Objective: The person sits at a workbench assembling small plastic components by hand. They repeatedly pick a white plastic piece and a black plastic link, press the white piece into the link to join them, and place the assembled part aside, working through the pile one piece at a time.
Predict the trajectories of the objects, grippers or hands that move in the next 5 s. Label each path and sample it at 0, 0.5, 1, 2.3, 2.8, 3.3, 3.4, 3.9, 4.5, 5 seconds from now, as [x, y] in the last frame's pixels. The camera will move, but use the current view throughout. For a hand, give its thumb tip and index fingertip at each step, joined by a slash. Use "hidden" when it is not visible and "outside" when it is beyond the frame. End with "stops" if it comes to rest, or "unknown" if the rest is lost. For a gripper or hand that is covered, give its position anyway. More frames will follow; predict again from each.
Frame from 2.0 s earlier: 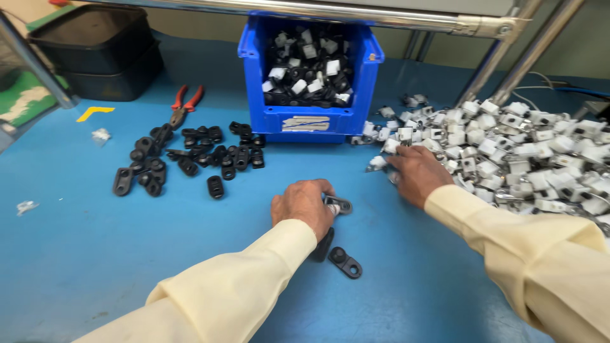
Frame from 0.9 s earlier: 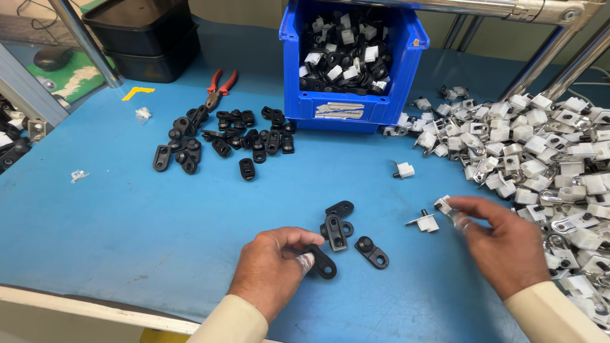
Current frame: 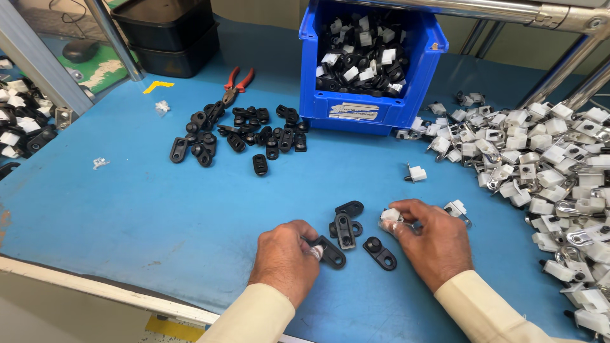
black oval rubber link: [330, 252] [333, 254] [335, 262] hidden hidden [326, 253] [325, 253] [329, 259] [329, 256] [335, 269]
white plastic switch with metal tab: [391, 218] [389, 218] [373, 230] [340, 255] [337, 261] [334, 253] [335, 252] [338, 258] [338, 250] [335, 254]
left hand: [318, 251]/[314, 239] [323, 244]/[312, 241] [326, 252]/[314, 261] [332, 267]/[317, 261] [315, 256]/[317, 253] [337, 261]/[321, 267] [345, 266]/[322, 275] [340, 281]/[324, 282] [342, 267]/[323, 280] [315, 264]/[325, 264]
right hand: [386, 225]/[395, 206] [383, 224]/[390, 205] [370, 241]/[373, 214] [345, 264]/[342, 242] [344, 267]/[336, 248] [342, 256]/[329, 234] [347, 255]/[331, 233] [353, 261]/[336, 242] [341, 251]/[333, 239] [335, 257]/[331, 235]

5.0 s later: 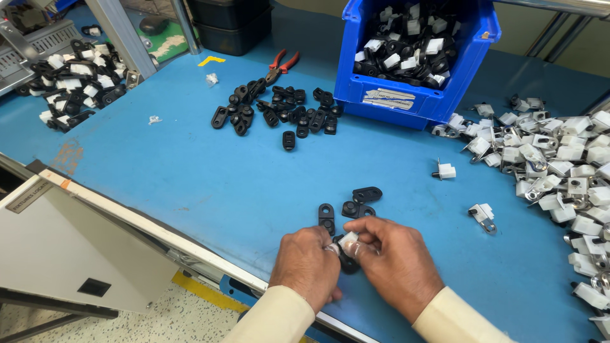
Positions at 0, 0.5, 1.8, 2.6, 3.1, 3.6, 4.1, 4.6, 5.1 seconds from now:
black oval rubber link: [346, 257] [342, 247] [348, 242] [341, 247] [337, 229] [351, 225] [349, 217] [356, 218] [374, 222]
white plastic switch with metal tab: [349, 243] [349, 238] [352, 252] [344, 247] [340, 232] [352, 226] [350, 217] [354, 217] [373, 227]
left hand: [327, 248]/[337, 251] [343, 249]/[332, 232] [359, 262]/[354, 227] [350, 256]/[340, 228] [350, 235]/[336, 211] [360, 239]/[351, 211] [362, 225]/[349, 208] [368, 220]/[352, 211] [381, 240]/[373, 217]
right hand: [348, 246]/[348, 224] [354, 247]/[349, 219] [362, 244]/[363, 252] [363, 236]/[354, 241] [370, 217]/[361, 227] [368, 215]/[360, 230] [368, 207]/[358, 221] [378, 209]/[367, 224] [391, 199]/[383, 212]

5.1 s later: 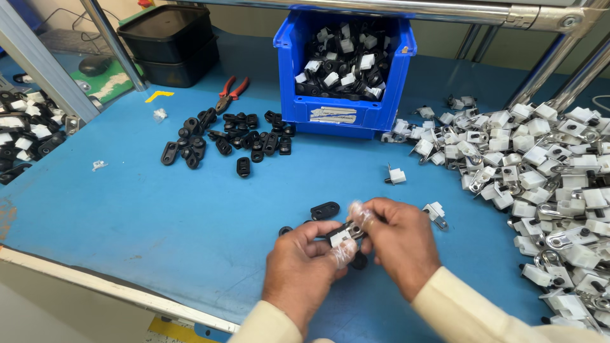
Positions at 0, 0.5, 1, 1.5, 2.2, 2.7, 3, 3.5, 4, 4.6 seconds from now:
black oval rubber link: [343, 232] [343, 230] [350, 235] [357, 243] [360, 237] [360, 234] [359, 227] [356, 228] [340, 232] [365, 255]
white plastic switch with metal tab: [342, 238] [345, 230] [350, 238] [357, 245] [359, 239] [360, 234] [360, 228] [356, 229] [338, 230] [366, 248]
left hand: [351, 249]/[342, 228] [350, 229]/[345, 236] [356, 238]/[350, 244] [365, 249]/[355, 252] [363, 236]/[356, 250] [355, 229]/[355, 244] [363, 228]/[358, 237] [357, 225]/[353, 237] [331, 218]/[336, 238] [358, 254]/[351, 237]
right hand: [355, 207]/[351, 221] [359, 223]/[352, 230] [369, 219]/[362, 231] [375, 218]/[365, 233] [382, 232]/[367, 235] [378, 243]/[371, 234] [377, 233]/[369, 231] [365, 240]/[357, 235] [359, 267]/[346, 250] [375, 241]/[363, 239]

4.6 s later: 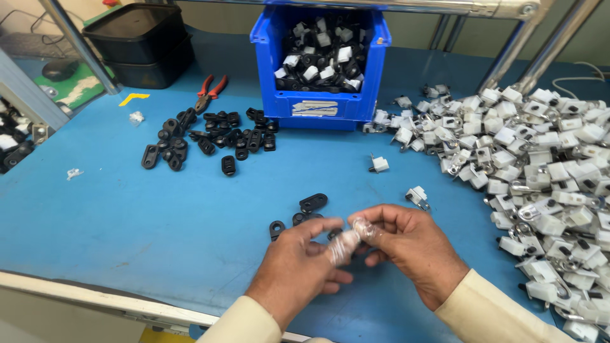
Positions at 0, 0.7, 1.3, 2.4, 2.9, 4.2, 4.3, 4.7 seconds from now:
black oval rubber link: [277, 232] [277, 232] [286, 246] [268, 235] [272, 235] [267, 245] [269, 247] [269, 237]
white plastic switch with metal tab: [379, 164] [379, 164] [392, 169] [364, 175] [351, 176] [265, 236] [269, 235] [276, 230]
left hand: [348, 242]/[340, 226] [271, 228]/[269, 224] [311, 265]/[322, 240] [287, 233]/[279, 230] [287, 233]/[277, 236] [278, 234]/[280, 245] [278, 235]/[281, 245] [295, 250]/[276, 260]
right hand: [362, 228]/[351, 228] [427, 180]/[428, 170] [422, 184]/[410, 166] [383, 189]/[376, 172] [362, 185]/[370, 173] [290, 248]/[288, 228] [292, 244]/[295, 227] [302, 236]/[295, 222]

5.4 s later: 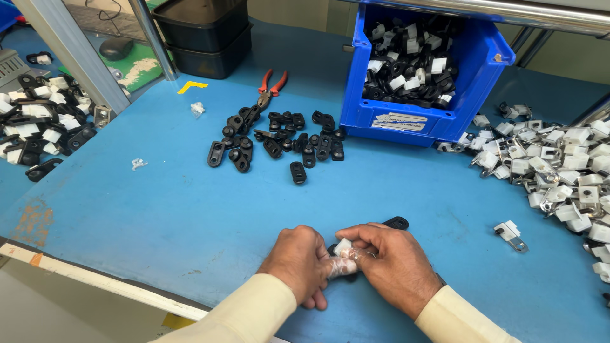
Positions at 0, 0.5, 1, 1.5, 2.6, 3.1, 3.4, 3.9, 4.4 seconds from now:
black oval rubber link: [343, 262] [339, 253] [343, 240] [330, 242] [333, 250] [336, 252] [339, 254] [354, 241] [353, 236]
white plastic switch with metal tab: [343, 249] [345, 247] [350, 239] [334, 243] [335, 253] [337, 256] [338, 255] [354, 243] [354, 235]
left hand: [346, 266]/[325, 275] [328, 246]/[332, 256] [343, 250]/[341, 221] [342, 260]/[334, 225] [345, 261]/[333, 237] [349, 261]/[337, 244] [348, 258]/[332, 246] [342, 243]/[347, 245] [351, 238]/[350, 246]
right hand: [348, 253]/[341, 234] [347, 254]/[343, 227] [355, 245]/[353, 220] [347, 233]/[343, 237] [351, 258]/[348, 261] [356, 257]/[349, 264] [358, 244]/[351, 262] [367, 224]/[357, 232] [371, 238]/[359, 242]

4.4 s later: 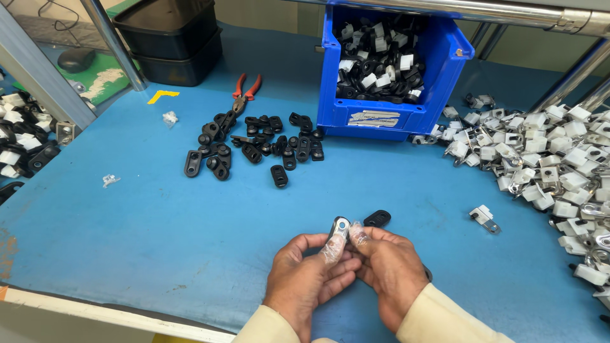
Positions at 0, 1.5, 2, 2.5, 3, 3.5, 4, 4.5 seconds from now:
black oval rubber link: [339, 233] [338, 249] [349, 254] hidden hidden hidden hidden hidden
white plastic switch with metal tab: [339, 232] [329, 244] [336, 254] [351, 48] stops
white plastic switch with metal tab: [483, 216] [483, 216] [483, 216] [483, 216] [488, 223] [480, 231] [351, 257] [335, 242]
black oval rubber link: [278, 176] [278, 176] [278, 176] [278, 176] [281, 182] [300, 223] [309, 246] [325, 260]
left hand: [338, 235]/[337, 243] [333, 244]/[338, 259] [349, 276]/[337, 254] [286, 224]/[286, 223] [270, 182]/[293, 177] [302, 216]/[296, 213] [299, 242]/[298, 236] [317, 255]/[314, 253]
right hand: [356, 234]/[346, 239] [359, 260]/[352, 242] [371, 244]/[360, 245] [444, 128]/[443, 118] [501, 227]/[488, 210] [476, 235]/[485, 229] [349, 265]/[351, 244] [337, 251]/[342, 226]

